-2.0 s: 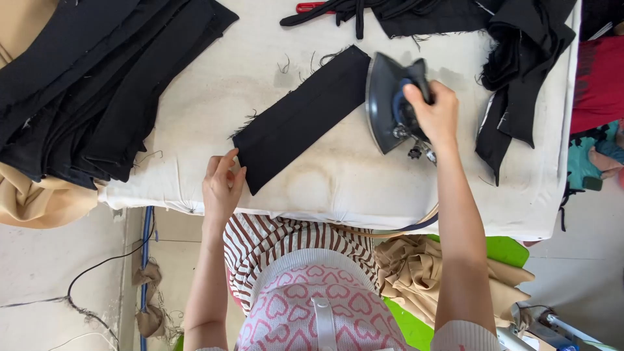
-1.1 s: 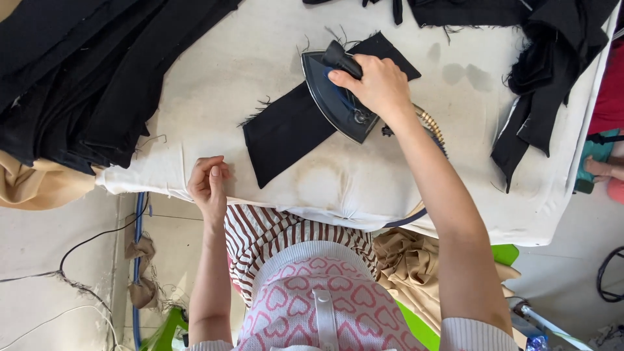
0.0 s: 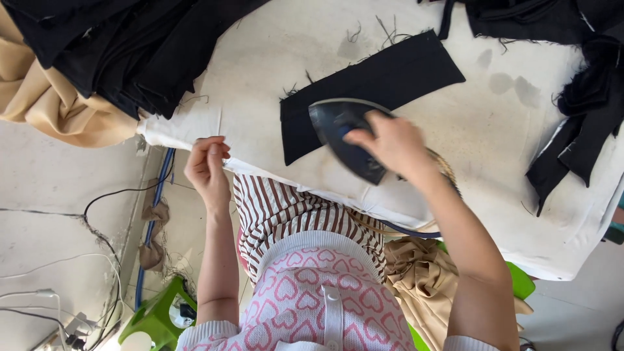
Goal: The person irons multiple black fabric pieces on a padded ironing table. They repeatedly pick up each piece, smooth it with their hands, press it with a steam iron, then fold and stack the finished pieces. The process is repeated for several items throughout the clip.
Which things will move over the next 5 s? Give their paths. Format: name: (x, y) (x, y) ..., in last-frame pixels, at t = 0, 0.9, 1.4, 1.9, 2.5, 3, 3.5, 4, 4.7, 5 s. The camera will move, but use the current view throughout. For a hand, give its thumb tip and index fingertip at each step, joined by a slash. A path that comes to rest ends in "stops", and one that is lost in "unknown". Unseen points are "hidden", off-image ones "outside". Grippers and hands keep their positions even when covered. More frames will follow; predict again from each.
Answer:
steam iron: (353, 135) (508, 119) stops
black fabric strip: (371, 90) (408, 86) (407, 100) (407, 122) (375, 200) (377, 206) (367, 162) (361, 137) stops
left hand: (214, 142)/(224, 139) (305, 141)/(308, 145) (315, 157)/(314, 160) (358, 197)/(361, 201) (360, 197)/(363, 149) (336, 181)/(336, 176) (304, 152)/(306, 131) (292, 120)/(298, 96) (293, 125)/(301, 131) (325, 135)/(323, 120)
right hand: (347, 134)/(366, 122) (551, 87)/(549, 104) (549, 91)/(569, 94) (371, 131)/(378, 118) (382, 195)/(371, 200) (391, 188)/(389, 170) (418, 150)/(416, 143) (411, 119)/(409, 112) (421, 125)/(421, 134) (422, 129)/(420, 137)

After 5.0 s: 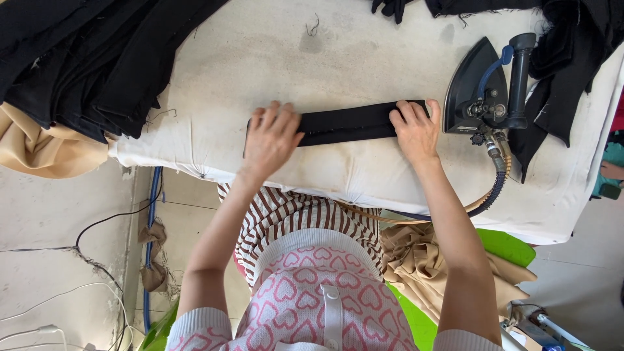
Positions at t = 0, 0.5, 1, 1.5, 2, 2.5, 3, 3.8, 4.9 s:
steam iron: (483, 89) (483, 89) (483, 89) (483, 89) (483, 89) (477, 86) (477, 84) (478, 84) (463, 112)
left hand: (301, 128)/(297, 113) (353, 151)/(352, 123) (366, 146)/(364, 118) (378, 141)/(377, 116) (397, 138)/(398, 111) (394, 141)/(399, 109) stops
right hand: (397, 109)/(396, 117) (403, 110)/(396, 118) (402, 121)/(394, 109) (404, 130)/(396, 109) (406, 129)/(403, 104) (499, 53)/(530, 51) (496, 58)/(517, 63) (497, 58)/(520, 61) (485, 102)/(489, 114)

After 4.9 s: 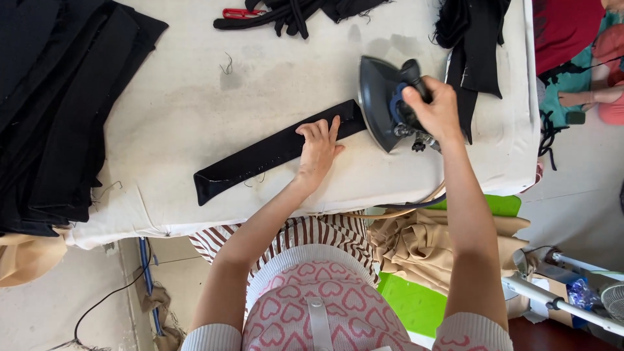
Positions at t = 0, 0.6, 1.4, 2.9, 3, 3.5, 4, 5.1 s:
steam iron: (392, 102) (366, 116) (367, 118) (306, 138) (304, 139) (270, 151) (223, 157) (204, 162)
black fabric strip: (281, 149) (288, 142) (268, 147) (196, 160) (194, 160) (158, 168) (173, 156) (173, 156)
left hand: (342, 149)/(337, 118) (269, 159)/(263, 143) (204, 168)/(211, 169) (192, 182)/(206, 181) (190, 183)/(207, 180) (188, 183)/(203, 181) (160, 216)/(176, 210) (135, 221)/(130, 219)
right hand: (406, 89)/(413, 98) (361, 96)/(379, 99) (364, 99)/(382, 99) (294, 139)/(311, 130) (290, 138)/(311, 129) (250, 162)/(272, 146) (196, 173)/(221, 154) (165, 185)/(197, 161)

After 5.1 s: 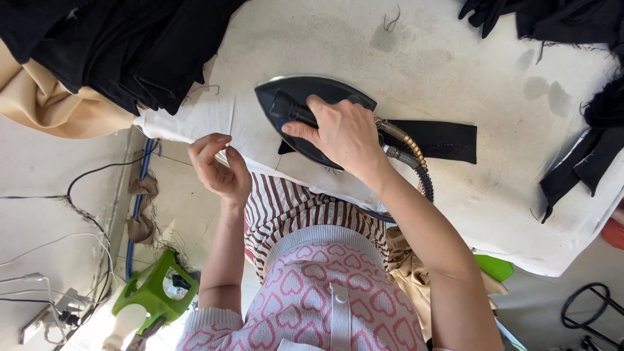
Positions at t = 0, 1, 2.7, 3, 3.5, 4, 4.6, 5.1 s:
steam iron: (317, 117) (388, 133) (526, 120) (525, 119) (524, 121) (528, 125) stops
black fabric strip: (390, 138) (390, 138) hidden outside stops
black fabric strip: (603, 158) (603, 158) (603, 158) (603, 158) (603, 158) (615, 134) outside (581, 212)
left hand: (228, 146)/(225, 141) (271, 153)/(283, 148) unknown
right hand: (283, 128)/(315, 114) (390, 129)/(408, 128) (583, 82)/(555, 107) (582, 82)/(557, 103) (586, 85)/(561, 100) (588, 167)/(602, 184) outside outside

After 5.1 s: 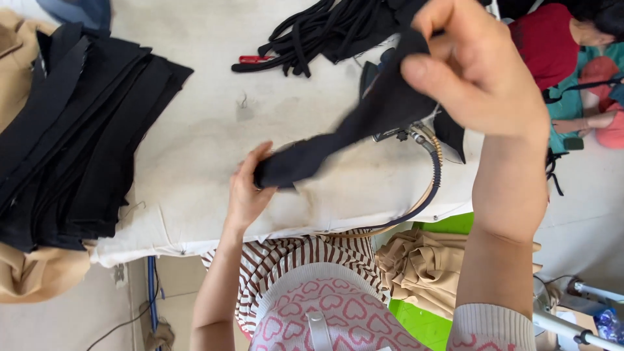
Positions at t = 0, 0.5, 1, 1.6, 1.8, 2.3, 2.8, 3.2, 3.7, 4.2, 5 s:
steam iron: (385, 102) (391, 100) (395, 97) (332, 95) (332, 96) (316, 111) (295, 133) (262, 162) (265, 171) (363, 128) (400, 102)
black fabric strip: (356, 125) (308, 118) (294, 129) (289, 132) (289, 132) (289, 132) (289, 132) (289, 132) (289, 132) (289, 132) (307, 126)
left hand: (281, 177)/(261, 143) (252, 162)/(248, 148) (235, 174)/(208, 153) (168, 200)/(159, 190) (165, 200)/(161, 192) (166, 199)/(164, 193) (173, 199)/(173, 195) (160, 211)/(167, 203) (150, 219)/(163, 206) (156, 214)/(168, 206) (256, 183)/(259, 183)
right hand: (408, 58)/(420, 49) (397, 60)/(408, 51) (409, 78)/(412, 88) (332, 65)/(345, 67) (329, 61)/(346, 75) (304, 91)/(323, 96) (279, 120)/(302, 117) (244, 164)/(265, 151) (238, 187)/(260, 169) (360, 108)/(383, 114) (407, 78)/(422, 69)

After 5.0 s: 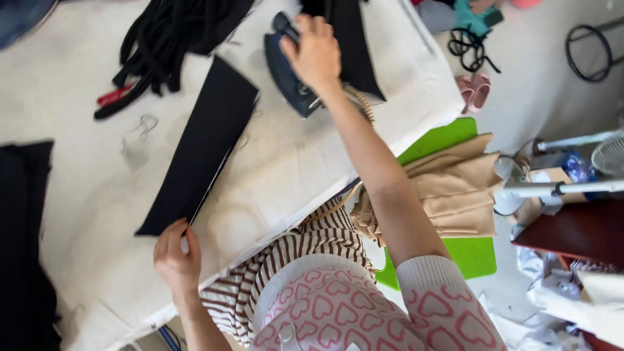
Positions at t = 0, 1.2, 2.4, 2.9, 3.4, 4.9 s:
black fabric strip: (203, 146) (199, 193) (207, 193) (205, 190) (210, 186) (208, 193)
left hand: (184, 228)/(186, 226) (142, 247)/(128, 240) (151, 242)/(146, 245) (161, 242)/(151, 233) (149, 229)/(149, 230) (249, 174)/(230, 158)
right hand: (284, 42)/(294, 26) (229, 137)/(223, 126) (246, 132)/(242, 130) (240, 139)/(232, 134) (243, 131)/(243, 135) (273, 150)/(244, 137)

